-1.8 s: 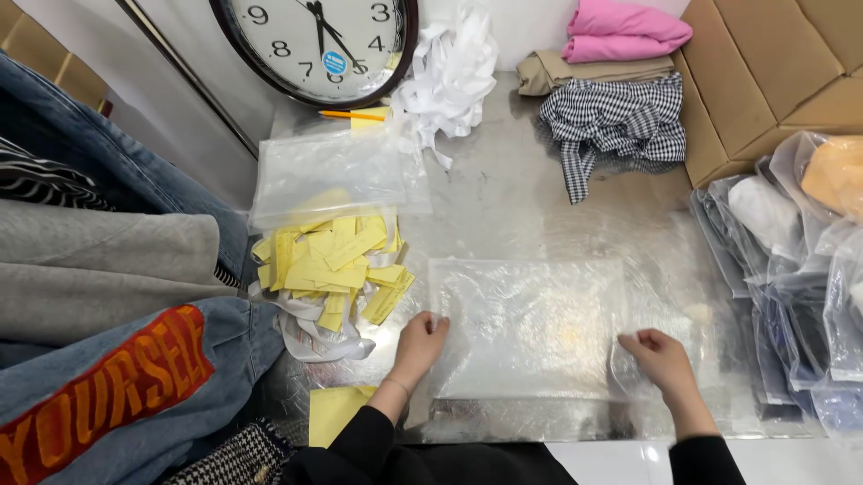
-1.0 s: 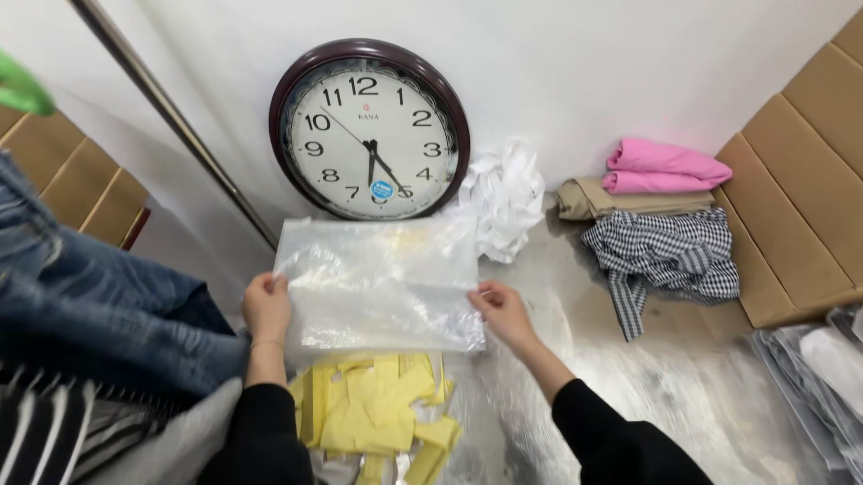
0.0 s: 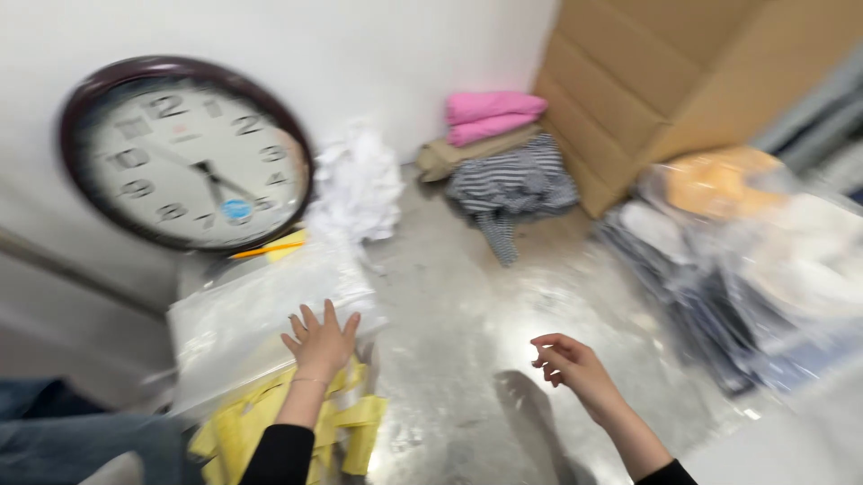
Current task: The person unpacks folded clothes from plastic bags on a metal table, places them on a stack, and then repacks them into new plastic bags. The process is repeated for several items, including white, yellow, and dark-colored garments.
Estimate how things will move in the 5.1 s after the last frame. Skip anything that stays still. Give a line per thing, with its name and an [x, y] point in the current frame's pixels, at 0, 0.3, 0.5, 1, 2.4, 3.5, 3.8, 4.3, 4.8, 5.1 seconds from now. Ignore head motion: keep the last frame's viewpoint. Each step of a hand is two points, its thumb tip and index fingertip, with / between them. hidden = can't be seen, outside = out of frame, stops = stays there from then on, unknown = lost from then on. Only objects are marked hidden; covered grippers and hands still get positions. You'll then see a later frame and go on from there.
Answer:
clear plastic zip bag: [802, 269] [802, 269] [802, 269] outside [576, 352] [555, 345] [555, 352] [557, 354] [563, 339] [564, 333]
rolled white garment: [813, 256] [813, 256] [813, 256] [800, 267] [546, 347] [499, 277] stops
left hand: [356, 313]/[327, 302] [544, 318]/[536, 314] [694, 322]/[671, 335] [776, 267]/[723, 282] [521, 428]/[550, 398] outside/[519, 457] outside/[520, 466] [515, 476]/[512, 476] [497, 442]/[495, 448] [655, 412]/[650, 389]
right hand: [540, 351]/[532, 348] [708, 384]/[701, 374] [821, 375]/[810, 367] outside/[838, 303] [602, 376]/[593, 380] [631, 415]/[648, 429] [550, 469]/[547, 450] [530, 477]/[526, 470] [667, 401]/[654, 388] [665, 398]/[654, 381]

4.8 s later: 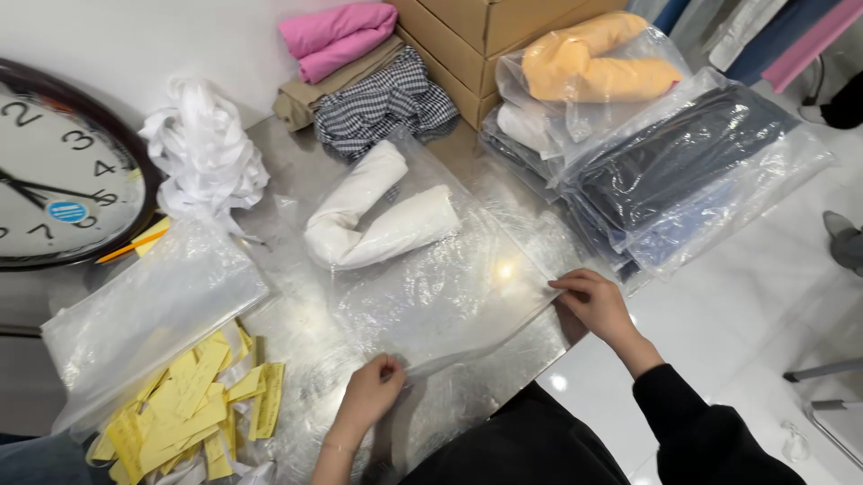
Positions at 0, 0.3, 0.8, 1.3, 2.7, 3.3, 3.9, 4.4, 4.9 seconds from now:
clear plastic zip bag: [425, 263] [408, 269] [392, 279] [413, 272] [446, 278] [448, 253] [497, 282] [407, 281] [387, 253]
rolled white garment: [375, 213] [375, 213] [375, 213] [375, 213] [375, 213] [378, 187] [428, 253] [646, 337] [509, 246]
left hand: [402, 373]/[401, 378] [540, 309]/[537, 288] [550, 293]/[541, 288] [438, 372]/[433, 366] [446, 286]/[450, 291] [352, 193]/[364, 208] [356, 238]/[368, 243] [311, 244]/[272, 226] [475, 220]/[462, 203]
right hand: [563, 294]/[550, 285] [563, 292]/[552, 279] [557, 290]/[552, 285] [559, 281]/[556, 277] [425, 245]/[422, 251] [375, 179]/[368, 186] [410, 260]/[422, 256] [651, 350]/[645, 314] [551, 220]/[560, 203]

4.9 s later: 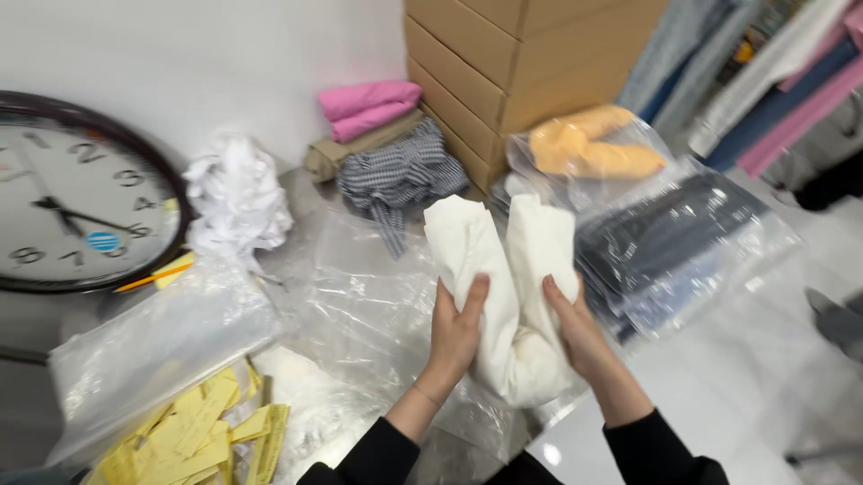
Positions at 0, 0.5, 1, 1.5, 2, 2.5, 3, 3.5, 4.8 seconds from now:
clear plastic zip bag: [384, 323] [384, 323] [384, 323] [384, 323] [384, 323] [419, 312] [424, 309] [417, 291] [405, 328]
rolled white garment: [510, 303] [422, 242] [390, 102] [385, 125] stops
left hand: [482, 277]/[469, 261] [388, 212]/[395, 219] [371, 147]/[356, 99] [362, 154]/[341, 115] [355, 312]/[332, 292] [302, 341]/[284, 330] [296, 327]/[280, 332] [526, 397]/[523, 380] [430, 326]/[434, 326]
right hand: [548, 281]/[556, 266] [406, 258]/[411, 230] [376, 73]/[385, 103] [398, 148]/[395, 122] [483, 251]/[481, 245] [500, 372]/[524, 370] [519, 343]/[532, 338] [537, 396]/[529, 379] [502, 355]/[507, 351]

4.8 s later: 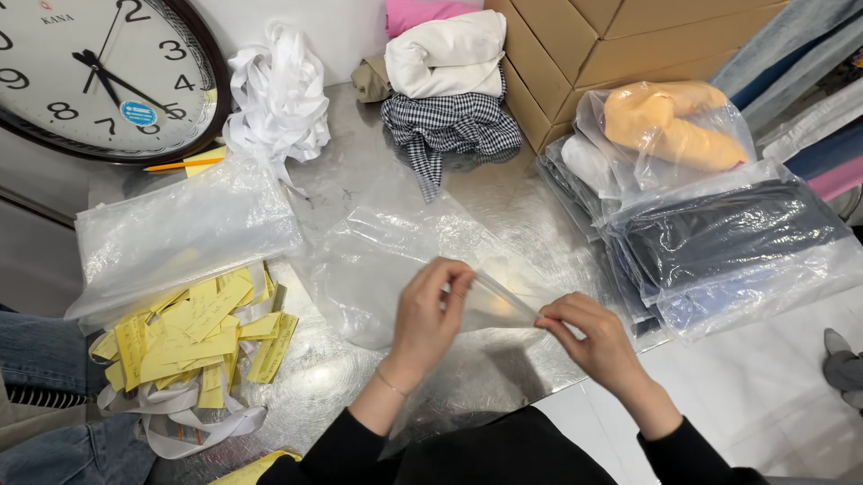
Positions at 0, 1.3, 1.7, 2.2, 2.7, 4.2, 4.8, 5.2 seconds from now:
clear plastic zip bag: [425, 276] [467, 305] [465, 303] [394, 305] [369, 291] [456, 256] [464, 291] [463, 297]
left hand: [470, 279]/[474, 280] [323, 255]/[321, 266] [313, 358]/[322, 358] [316, 361]/[325, 363] [312, 378]/[323, 383] [462, 322]/[447, 278] [404, 338]/[372, 308] [441, 260]/[424, 231]
right hand: [536, 325]/[540, 323] [567, 341]/[582, 328] [589, 288]/[607, 266] [377, 190]/[380, 182] [336, 190]/[342, 191] [460, 335]/[453, 300] [557, 340]/[575, 305] [456, 259]/[466, 226]

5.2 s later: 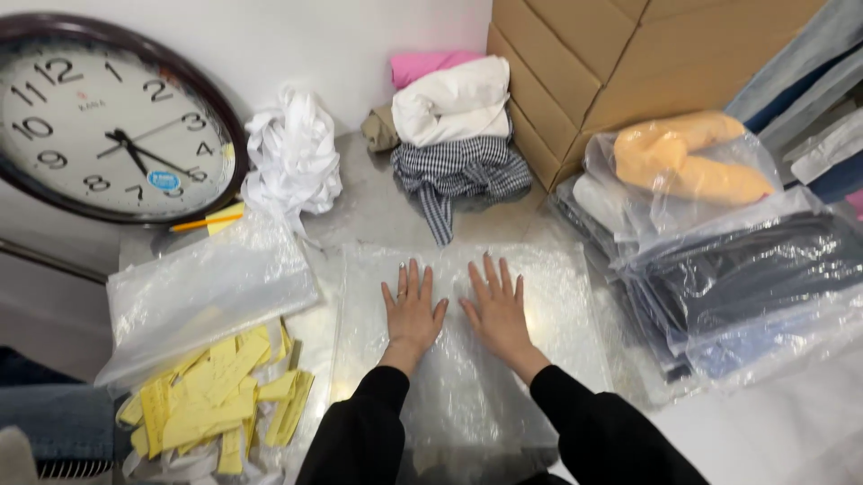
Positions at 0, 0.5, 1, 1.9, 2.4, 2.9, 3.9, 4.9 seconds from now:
clear plastic zip bag: [465, 344] [475, 322] [473, 330] [465, 344] [484, 343] [512, 347] [494, 345] [495, 350]
left hand: [447, 299]/[429, 269] [396, 282]/[382, 259] [435, 333]/[416, 303] [359, 343]/[338, 349] [526, 332]/[514, 316] [457, 270]/[450, 253] [540, 349]/[523, 305] [487, 328]/[475, 296]
right hand: [461, 299]/[470, 264] [542, 273]/[553, 245] [488, 344]/[493, 310] [450, 389]/[450, 347] [477, 322]/[448, 313] [605, 398]/[597, 410] [591, 387]/[624, 402] [494, 309]/[496, 279]

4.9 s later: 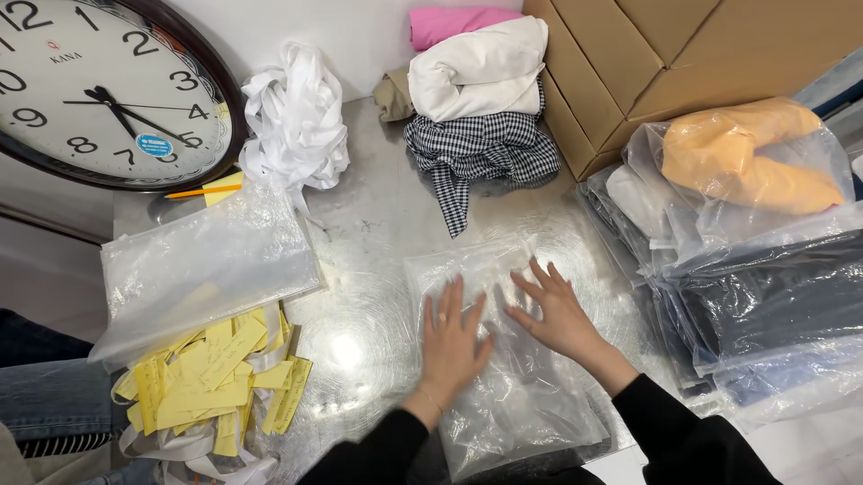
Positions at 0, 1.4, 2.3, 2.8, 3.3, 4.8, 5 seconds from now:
clear plastic zip bag: [502, 357] [496, 345] [487, 346] [491, 350] [485, 331] [488, 330] [484, 322]
left hand: [494, 333]/[484, 296] [532, 436]/[544, 385] [498, 280]/[504, 243] [442, 364]/[412, 343] [486, 433]/[481, 434] [428, 289]/[409, 253] [407, 285]/[391, 266]
right hand: [504, 313]/[509, 278] [487, 276]/[497, 237] [526, 419]/[535, 377] [558, 367]/[584, 393] [551, 284]/[559, 254] [568, 350]/[599, 336] [569, 352]/[578, 358]

